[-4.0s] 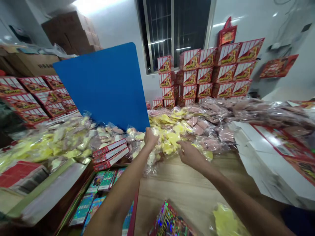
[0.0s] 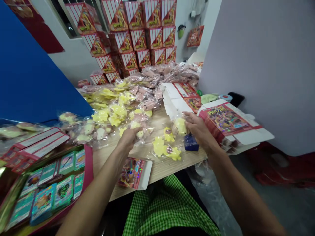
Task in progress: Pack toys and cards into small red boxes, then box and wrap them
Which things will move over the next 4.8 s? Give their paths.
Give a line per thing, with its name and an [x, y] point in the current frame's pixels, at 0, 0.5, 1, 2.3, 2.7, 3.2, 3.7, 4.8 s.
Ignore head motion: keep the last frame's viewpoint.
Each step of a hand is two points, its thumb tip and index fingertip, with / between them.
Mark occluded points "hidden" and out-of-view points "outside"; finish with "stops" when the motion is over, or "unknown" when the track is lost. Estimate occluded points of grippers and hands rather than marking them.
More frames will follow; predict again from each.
small red holographic box: [133, 174] [133, 174] [133, 174] [119, 166] [124, 167] [124, 165] [133, 169] [142, 168]
pale yellow toy in clear bag: [180, 126] [169, 133] [171, 134] [163, 126] hidden hidden hidden hidden
cream and pink toy in clear bag: [138, 127] [160, 136] [157, 140] [157, 140] [151, 130] [127, 152] hidden hidden
left hand: [144, 128]/[140, 129] [168, 140]/[152, 131] [142, 128]/[138, 125] [125, 174]/[118, 157] [133, 171]/[124, 157] [124, 179]/[123, 150] [133, 190]/[133, 149] [80, 168]/[87, 160]
right hand: [183, 124]/[179, 115] [165, 133]/[166, 126] [173, 130]/[173, 119] [160, 136]/[153, 128] [144, 126]/[146, 125] [145, 147]/[134, 155] unknown

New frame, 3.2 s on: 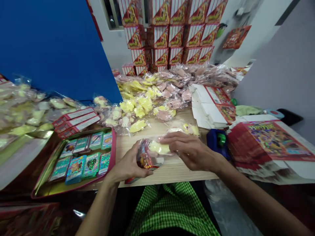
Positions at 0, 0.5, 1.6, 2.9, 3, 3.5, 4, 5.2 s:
small red holographic box: [145, 157] [153, 164] [161, 165] [161, 165] [161, 165] [161, 165] [163, 161] [148, 151]
colorful trading cards: hidden hidden hidden hidden hidden [120, 126] [155, 126] hidden
left hand: [151, 171]/[149, 142] [159, 185]/[160, 145] [108, 149]/[113, 143] [97, 139]/[93, 138] [95, 138]/[92, 138] [109, 125]/[113, 130] [155, 146]/[151, 149] [133, 151]/[133, 145]

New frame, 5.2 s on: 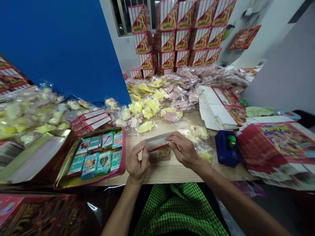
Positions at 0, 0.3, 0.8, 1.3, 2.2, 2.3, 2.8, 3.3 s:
small red holographic box: [158, 150] [160, 152] [161, 150] [161, 152] [181, 154] [181, 153] [185, 151] [178, 155]
left hand: [144, 149]/[144, 144] [146, 148]/[147, 144] [155, 152]/[152, 144] [157, 159]/[160, 152] [174, 157]/[177, 151] [173, 157]/[176, 151] [177, 160]/[181, 156] [175, 160]/[180, 152]
right hand: [171, 143]/[166, 143] [172, 144]/[166, 139] [174, 149]/[169, 146] [179, 153]/[171, 152] [233, 153]/[231, 154] [233, 154]/[233, 156] [228, 167]/[228, 172] [178, 156]/[175, 138]

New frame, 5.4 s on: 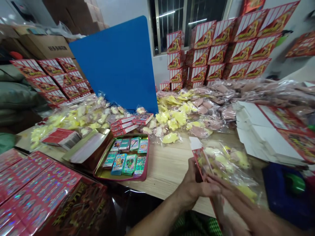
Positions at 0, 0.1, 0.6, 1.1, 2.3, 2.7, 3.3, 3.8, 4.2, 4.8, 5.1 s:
small red holographic box: [207, 174] [215, 188] [201, 186] [199, 202] outside outside [193, 168] [195, 167] [194, 168] [195, 165] [195, 164]
left hand: [225, 199]/[211, 165] outside/[218, 179] [201, 182]/[202, 170] [188, 185]/[177, 167] [190, 200]/[191, 197] [188, 210]/[192, 208] [184, 169]/[187, 163] [189, 170]/[193, 165] [190, 170]/[193, 164] [194, 170]/[198, 167] [202, 167]/[197, 164]
right hand: [219, 206]/[210, 180] [220, 198]/[208, 173] [213, 170]/[205, 163] [208, 187]/[203, 171] [205, 202]/[206, 206] [206, 216]/[203, 220] [296, 198]/[299, 205] [305, 225]/[306, 234] [199, 171]/[195, 151] [197, 170]/[203, 150] [195, 168]/[201, 151]

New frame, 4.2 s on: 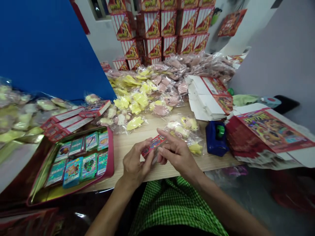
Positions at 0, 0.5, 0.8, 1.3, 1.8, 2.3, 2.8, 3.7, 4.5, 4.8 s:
small red holographic box: [154, 147] [155, 144] [156, 142] [143, 152] [145, 154] [148, 163] [162, 153] [158, 156] stops
pink and yellow toy in clear bag: [175, 127] [175, 127] [175, 127] [175, 127] [178, 128] [162, 160] hidden hidden hidden hidden
colorful trading cards: hidden hidden hidden hidden hidden hidden hidden hidden [93, 131] [146, 117]
left hand: [151, 150]/[151, 144] [153, 149]/[156, 145] [160, 143]/[157, 142] [129, 146]/[122, 146] [150, 166]/[153, 141] [147, 183]/[154, 146] [159, 159]/[150, 130] [72, 151]/[82, 151] [76, 134]/[83, 136] [152, 134]/[137, 125]
right hand: [157, 148]/[154, 130] [157, 148]/[162, 127] [156, 146]/[161, 128] [198, 143]/[196, 131] [190, 134]/[181, 126] [178, 171]/[161, 172] [166, 137]/[150, 139] [90, 157]/[94, 155] [105, 124]/[102, 130] [154, 116]/[150, 117]

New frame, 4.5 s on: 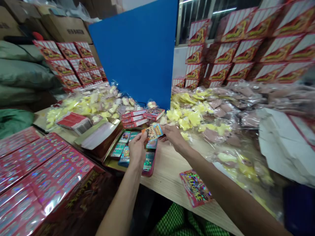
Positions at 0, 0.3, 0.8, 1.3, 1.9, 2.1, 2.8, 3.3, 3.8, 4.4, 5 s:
small red holographic box: [198, 187] [198, 187] [209, 193] [212, 168] [199, 163] [196, 164] [198, 161] [199, 161] [196, 162] [198, 164] [214, 173]
colorful trading cards: [154, 132] [203, 139] [233, 165] [215, 156] hidden hidden hidden hidden hidden hidden hidden
left hand: [147, 131]/[146, 133] [206, 159]/[188, 142] [221, 185]/[209, 167] [202, 158]/[194, 145] [205, 177]/[194, 153] [195, 169]/[188, 147] [186, 156]/[188, 149] [193, 161]/[190, 153] [193, 162]/[189, 147] [195, 171]/[203, 165] [211, 177]/[222, 170]
right hand: [163, 130]/[158, 133] [212, 141]/[207, 140] [247, 166]/[237, 156] [226, 171]/[217, 155] [221, 173]/[212, 163] [219, 174]/[207, 165] [219, 168]/[212, 161] [217, 169]/[212, 164] [214, 168]/[207, 162] [219, 171]/[211, 170] outside

